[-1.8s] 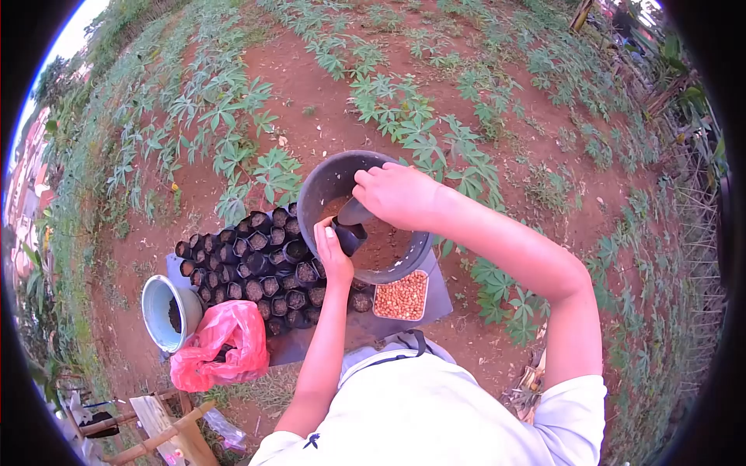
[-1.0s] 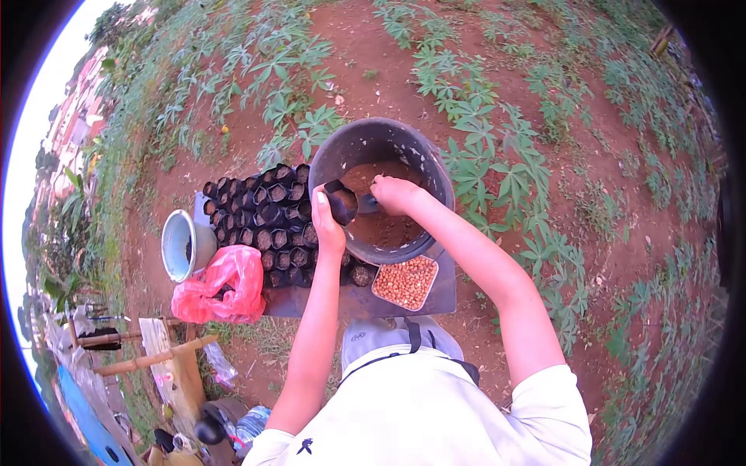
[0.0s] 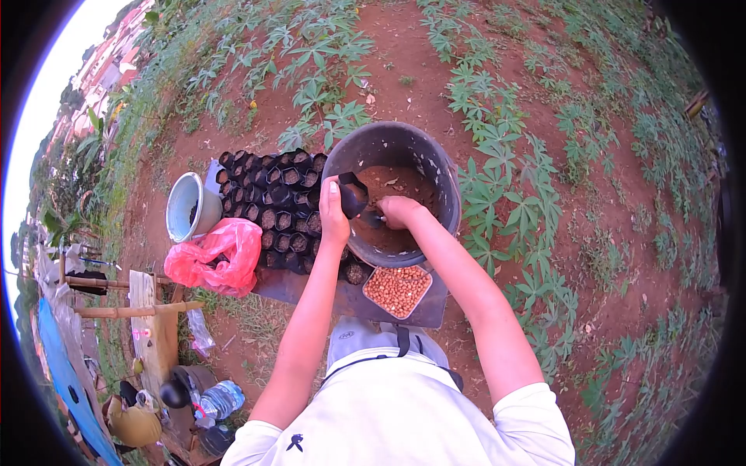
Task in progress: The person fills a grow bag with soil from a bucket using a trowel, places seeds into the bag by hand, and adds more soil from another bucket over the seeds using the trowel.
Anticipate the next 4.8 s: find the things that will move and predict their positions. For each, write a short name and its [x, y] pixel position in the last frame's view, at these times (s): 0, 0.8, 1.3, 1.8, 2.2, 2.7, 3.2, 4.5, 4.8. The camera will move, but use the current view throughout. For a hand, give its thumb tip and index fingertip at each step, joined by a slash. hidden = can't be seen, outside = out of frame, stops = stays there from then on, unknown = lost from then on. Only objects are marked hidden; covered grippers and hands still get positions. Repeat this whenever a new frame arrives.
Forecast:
small trowel with wooden handle: [380, 218] [380, 217] [388, 205] [392, 184] [402, 175] [392, 195] [385, 197] [386, 210] [378, 211]
right hand: [389, 221]/[385, 213] [397, 215]/[388, 213] [406, 205]/[394, 199] [415, 191]/[404, 182] [437, 186]/[420, 173] [426, 206]/[411, 194] [404, 203]/[401, 192] [397, 216]/[394, 200] [387, 218]/[384, 205]

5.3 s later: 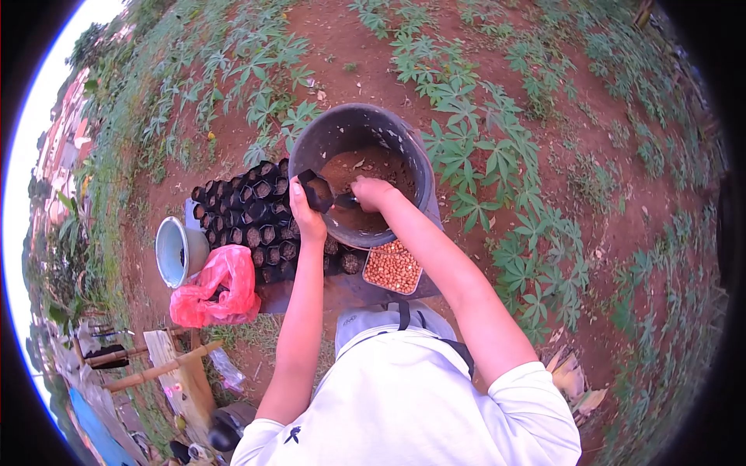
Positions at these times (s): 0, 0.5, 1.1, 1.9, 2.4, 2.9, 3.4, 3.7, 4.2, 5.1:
small black plastic grow bag: [317, 192] [314, 192] [312, 190] [310, 206] [329, 204] [344, 212] [355, 213] [357, 213] [350, 207] [361, 195]
small trowel with wooden handle: [352, 200] [355, 206] [355, 202] [371, 158] [372, 165] [382, 183] [386, 184] [379, 181] [360, 186] [363, 179]
left hand: [293, 184]/[309, 172] [287, 186]/[308, 171] [283, 186]/[304, 170] [269, 202]/[310, 179] [296, 195]/[324, 180] [315, 196]/[340, 187] [326, 196]/[348, 192] [326, 195]/[349, 191] [313, 189]/[339, 180] [325, 176]/[350, 166]
right hand: [364, 201]/[357, 193] [368, 208]/[364, 203] [371, 201]/[368, 199] [391, 155]/[385, 151] [396, 161]/[389, 154] [406, 177]/[399, 171] [409, 177]/[403, 175] [404, 178]/[402, 175] [380, 182]/[373, 171] [379, 168]/[376, 160]

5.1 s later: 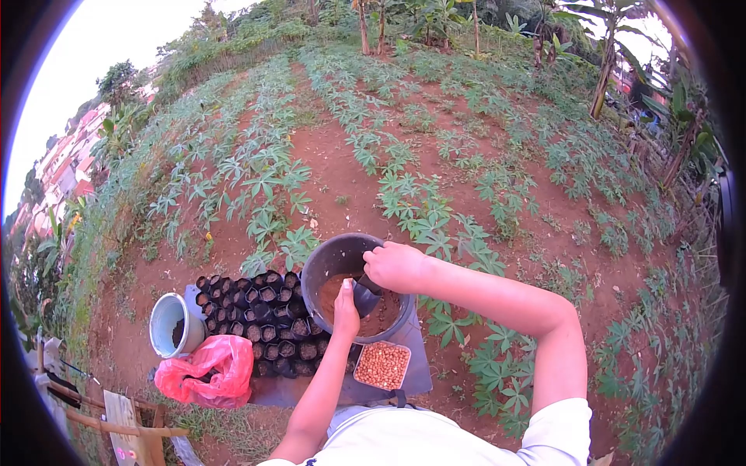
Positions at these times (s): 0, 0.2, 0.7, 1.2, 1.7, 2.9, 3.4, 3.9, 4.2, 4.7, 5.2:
small black plastic grow bag: [365, 298] [364, 297] [346, 301] [336, 305] [349, 306] [348, 301] [356, 297] [356, 298] [352, 296] [345, 306] [346, 305]
small trowel with wooden handle: [371, 283] [371, 280] [382, 258] [374, 315] hidden [374, 313] stops
left hand: [342, 280]/[356, 278] [341, 280]/[355, 278] [321, 287]/[339, 286] [311, 297]/[326, 291] [326, 294]/[344, 292] [320, 290]/[334, 281] [332, 284]/[346, 275] [332, 285]/[348, 279] [334, 289]/[347, 278] [323, 300]/[338, 290] [325, 298]/[339, 288]
right hand: [383, 276]/[381, 270] [384, 275]/[383, 270] [401, 260]/[393, 254] [377, 303]/[368, 293] [357, 307]/[352, 290] [366, 296]/[352, 289] [380, 289]/[370, 283] [369, 300]/[368, 290] [358, 297]/[361, 285] [359, 322]/[359, 315] [362, 309]/[358, 303]

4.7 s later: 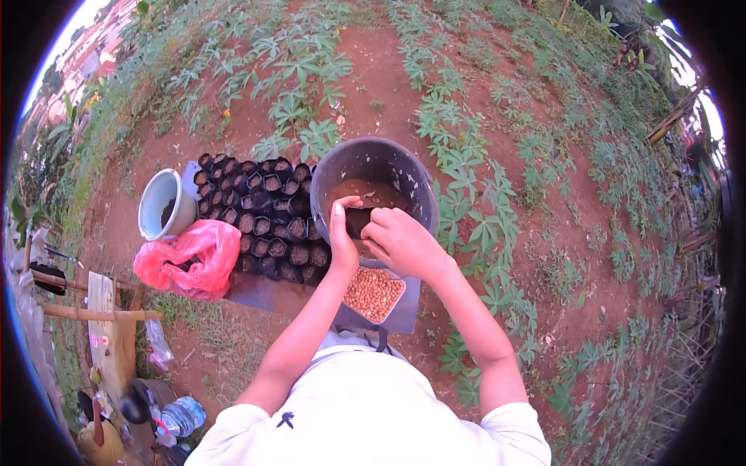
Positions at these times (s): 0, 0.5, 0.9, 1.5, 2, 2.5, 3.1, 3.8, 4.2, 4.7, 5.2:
small black plastic grow bag: [358, 223] [358, 220] [361, 200] [374, 205] [368, 223] [333, 235] [285, 302] [282, 302] [285, 302] [289, 303] [291, 305]
left hand: [334, 207]/[354, 200] [336, 205]/[355, 198] [339, 182]/[359, 177] [364, 195]/[358, 192] [354, 209]/[351, 209] [318, 216]/[316, 213] [276, 299]/[275, 297] [277, 295]/[276, 293] stops
right hand: [370, 248]/[372, 239] [376, 232]/[375, 223] [380, 199]/[376, 194] [397, 201]/[393, 196] [391, 226]/[388, 222] [359, 243]/[357, 237] [299, 306]/[298, 301] [292, 309]/[290, 301] [291, 316]/[285, 298] [287, 311]/[298, 295] [290, 307]/[304, 297]

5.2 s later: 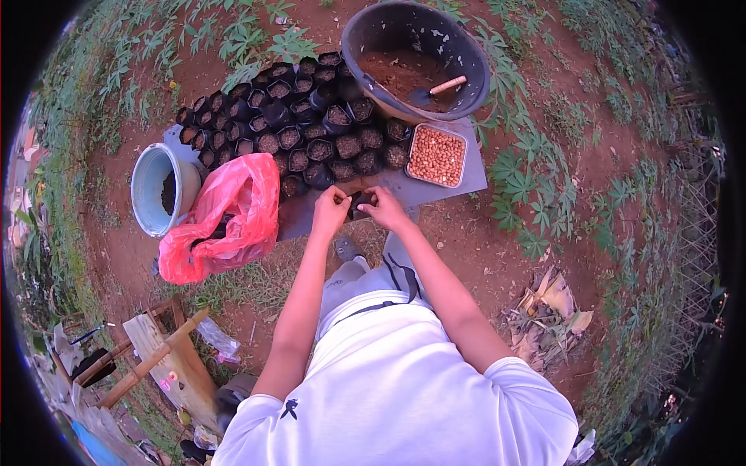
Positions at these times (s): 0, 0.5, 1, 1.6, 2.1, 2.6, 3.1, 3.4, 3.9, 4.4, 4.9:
left hand: [349, 197]/[342, 198] [345, 198]/[343, 198] [350, 204]/[345, 201] [354, 205]/[344, 200] [354, 202]/[344, 197] [350, 203]/[343, 196] [351, 215]/[348, 204] [353, 213]/[349, 208] [353, 211]/[352, 206] stops
right hand: [359, 208]/[368, 192] [355, 206]/[365, 189] [357, 205]/[366, 186] [366, 208]/[364, 190] [364, 199]/[359, 192] [365, 214]/[355, 198] [370, 219]/[356, 197] [373, 222]/[356, 199] [372, 225]/[356, 202] [360, 211]/[363, 201] [358, 208]/[363, 195]

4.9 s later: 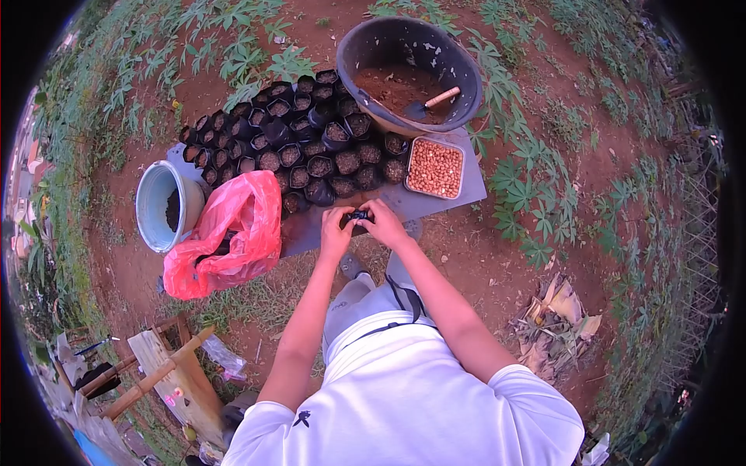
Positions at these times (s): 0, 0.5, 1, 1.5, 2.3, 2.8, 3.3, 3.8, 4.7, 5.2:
left hand: [353, 222]/[352, 211] [354, 221]/[354, 212] [353, 222]/[354, 213] [352, 217]/[348, 205] [349, 204]/[333, 200] [350, 206]/[334, 201] [349, 204]/[333, 199] [342, 208]/[325, 214] [347, 210]/[320, 206] [353, 204]/[326, 197]
right hand: [359, 222]/[363, 209] [363, 227]/[357, 204] [376, 246]/[364, 212] [377, 249]/[361, 210] [386, 226]/[368, 206] [390, 223]/[366, 205] [391, 226]/[368, 205] [386, 232]/[365, 209] [384, 229]/[369, 211] [388, 237]/[376, 218]

